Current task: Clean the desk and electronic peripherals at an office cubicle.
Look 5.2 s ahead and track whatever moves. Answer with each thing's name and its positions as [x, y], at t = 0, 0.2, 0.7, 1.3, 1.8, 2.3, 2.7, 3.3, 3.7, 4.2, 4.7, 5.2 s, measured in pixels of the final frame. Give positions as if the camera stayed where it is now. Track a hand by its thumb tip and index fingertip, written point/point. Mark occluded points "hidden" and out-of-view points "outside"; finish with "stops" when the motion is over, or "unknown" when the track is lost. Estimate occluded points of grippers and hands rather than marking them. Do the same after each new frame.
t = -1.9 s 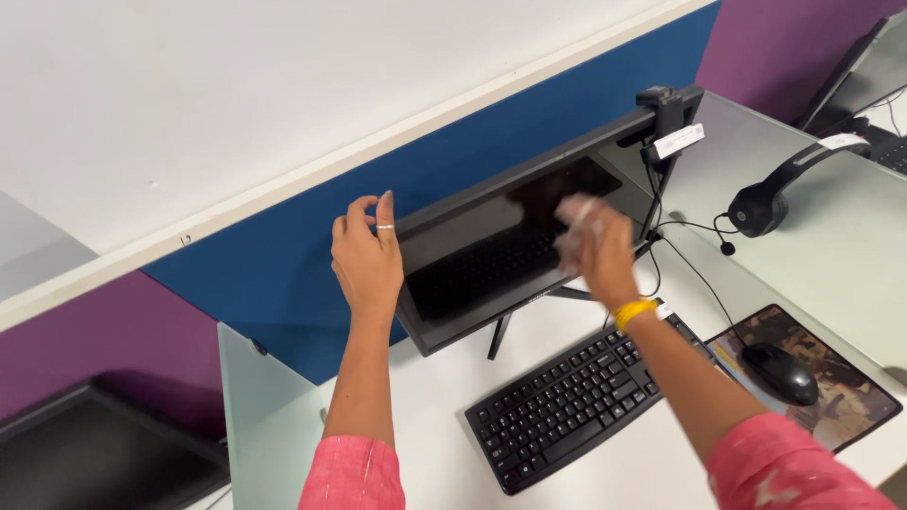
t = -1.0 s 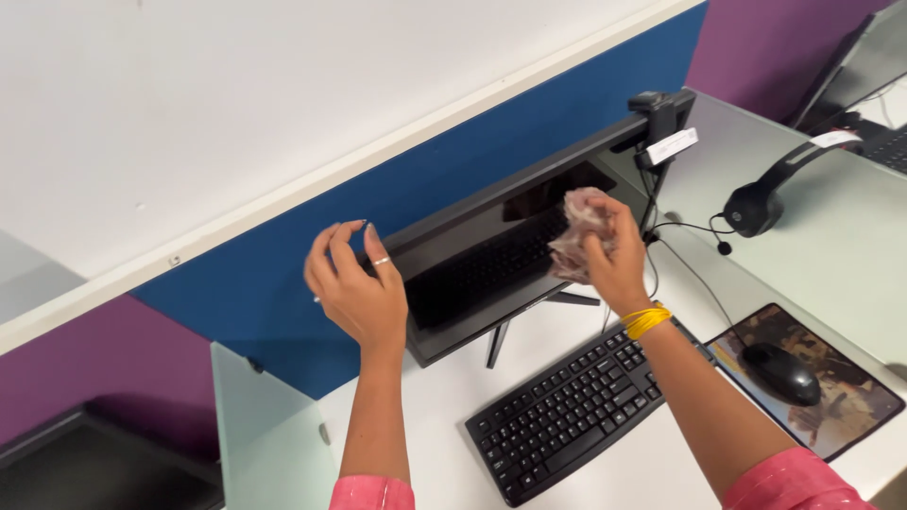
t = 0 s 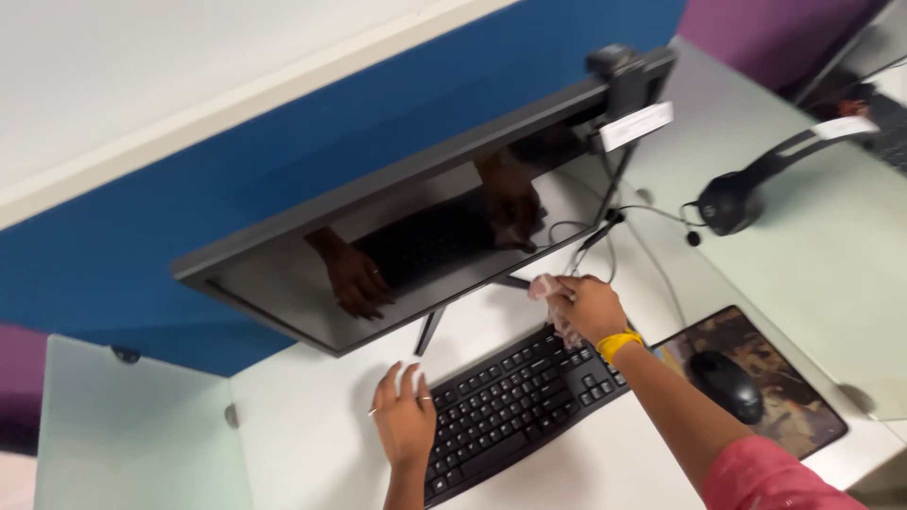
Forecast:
pink patterned cloth: [556, 305] [515, 294] [464, 313] [410, 354] [326, 362] [295, 417] [325, 481] outside [355, 453] outside outside outside
left hand: [422, 380]/[415, 367] [385, 395]/[379, 383] [386, 405]/[400, 401] [315, 435]/[312, 419] [279, 456]/[273, 439] [277, 471]/[258, 451] outside/[292, 487] outside outside outside outside outside
right hand: [552, 300]/[552, 286] [518, 294]/[516, 276] [460, 314]/[457, 304] [409, 352]/[411, 335] [323, 370]/[316, 349] [302, 421]/[280, 415] [339, 489]/[316, 489] outside/[368, 496] [367, 472]/[349, 439] outside outside outside

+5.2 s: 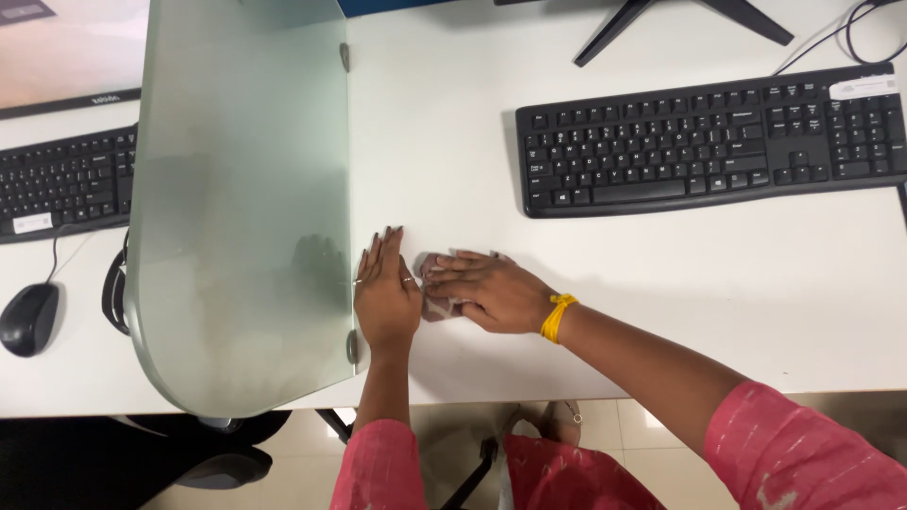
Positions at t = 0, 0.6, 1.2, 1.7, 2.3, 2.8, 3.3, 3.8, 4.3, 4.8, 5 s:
pink patterned cloth: [442, 286] [455, 347] [455, 277] [620, 233] [820, 272] [725, 279] [895, 277] [811, 248] [859, 255] stops
left hand: [395, 265]/[396, 231] [394, 258]/[393, 228] [400, 251]/[398, 228] [400, 249]/[396, 224] [401, 242]/[393, 220] [398, 243]/[394, 221] [453, 243]/[443, 212] [736, 191]/[719, 140] [889, 186]/[891, 132] [865, 172]/[867, 135] [867, 172]/[869, 136]
right hand: [461, 306]/[432, 294] [480, 362]/[455, 360] [463, 301]/[453, 277] [623, 249]/[615, 216] [826, 277]/[837, 238] [691, 301]/[699, 267] outside [841, 246]/[850, 215] outside outside outside

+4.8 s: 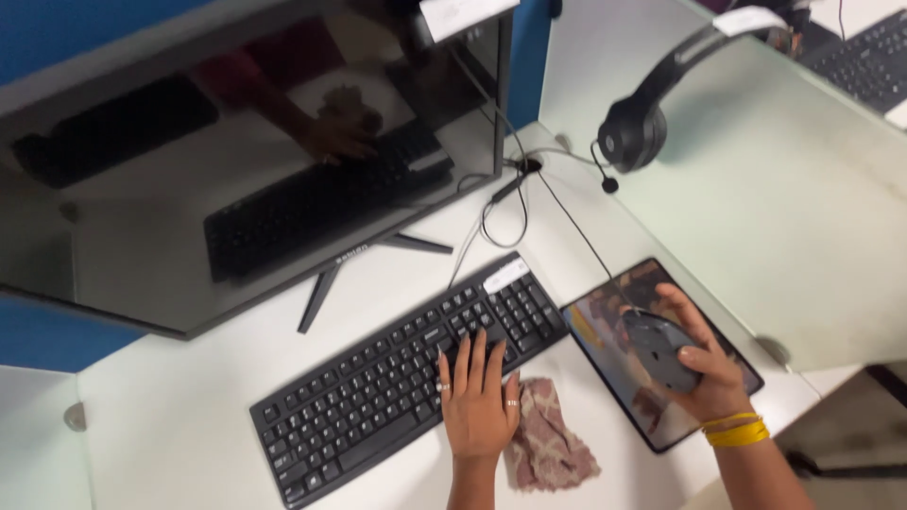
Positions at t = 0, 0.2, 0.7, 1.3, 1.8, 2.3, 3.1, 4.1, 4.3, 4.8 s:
pink patterned cloth: [547, 439] [547, 439] [547, 439] [547, 439] [547, 439] [547, 439] [547, 439] [547, 439] [547, 439] [545, 412]
black wired mouse: [660, 350] [668, 362] [656, 330] [662, 333] [663, 332] [664, 336] [655, 329] [651, 315] [649, 325] [658, 345]
left hand: [512, 375]/[498, 344] [512, 375]/[499, 345] [515, 384]/[501, 352] [494, 396]/[473, 371] [488, 398]/[429, 388] [494, 396]/[435, 385] [500, 387]/[445, 378] [499, 374]/[439, 377] [498, 378]/[438, 377] [371, 462]/[304, 467]
right hand: [681, 351]/[657, 288] [678, 364]/[660, 300] [639, 344]/[670, 299] [645, 347]/[662, 303] [645, 349]/[666, 301] [645, 351]/[663, 305] [635, 338]/[649, 302] [633, 329]/[642, 290] [620, 349]/[630, 318] [521, 430]/[528, 383]

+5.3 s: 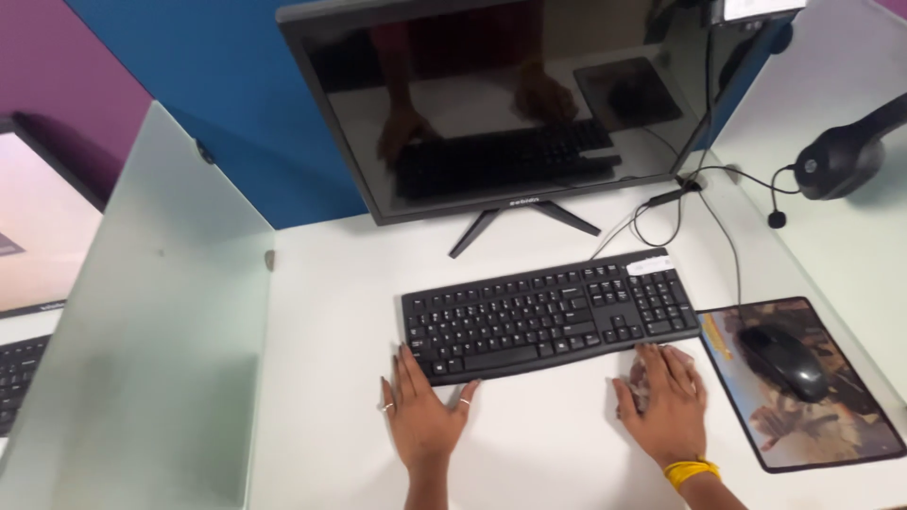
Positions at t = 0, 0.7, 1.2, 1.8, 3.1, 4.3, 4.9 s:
pink patterned cloth: [655, 375] [646, 365] [603, 374] [606, 373] [603, 372] stops
right hand: [619, 380]/[641, 343] [614, 371]/[641, 342] [580, 389]/[596, 355] stops

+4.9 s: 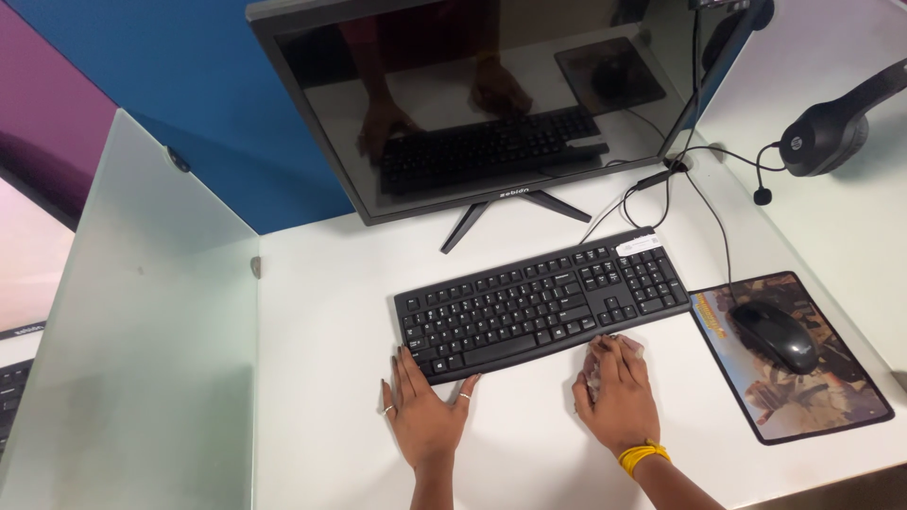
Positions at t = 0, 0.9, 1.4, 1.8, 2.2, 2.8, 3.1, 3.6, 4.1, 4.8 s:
pink patterned cloth: [607, 363] [609, 360] [586, 369] [492, 385] [572, 336] [566, 333] [568, 334] [565, 334] [582, 331] [535, 348]
right hand: [581, 379]/[598, 344] [583, 377]/[597, 344] [568, 399]/[563, 361] [503, 424]/[477, 392] [555, 372]/[560, 325] [549, 373]/[553, 326] [549, 373]/[553, 325] [549, 375]/[548, 333] [559, 368]/[566, 319] [517, 390]/[518, 339]

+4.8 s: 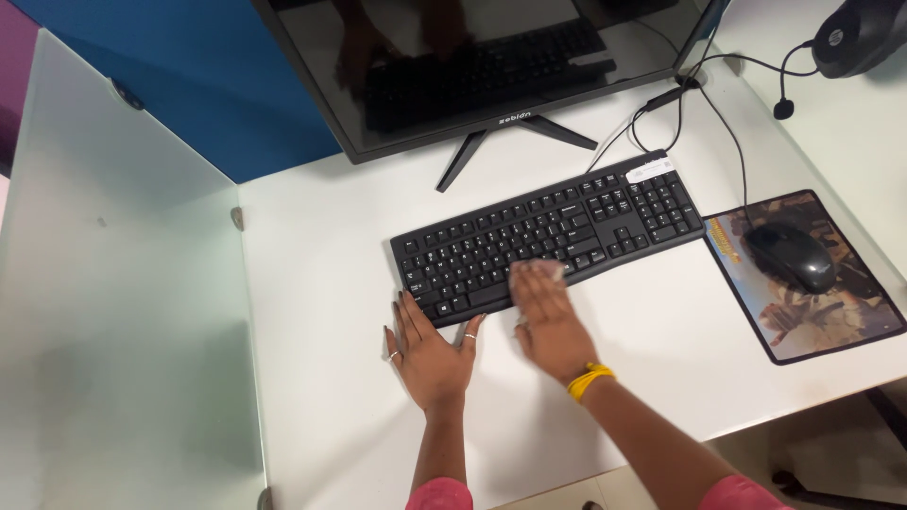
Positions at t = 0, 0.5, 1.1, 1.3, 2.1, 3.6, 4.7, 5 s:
pink patterned cloth: [537, 282] [586, 225] [488, 261] [571, 222] [562, 227] [517, 242] [549, 218] [472, 247]
right hand: [521, 325]/[520, 273] [549, 264]/[570, 207] [486, 312]/[472, 254] [539, 265]/[555, 201] [532, 271]/[540, 209] [522, 270]/[493, 244] [534, 245]/[532, 201] [474, 277]/[454, 244]

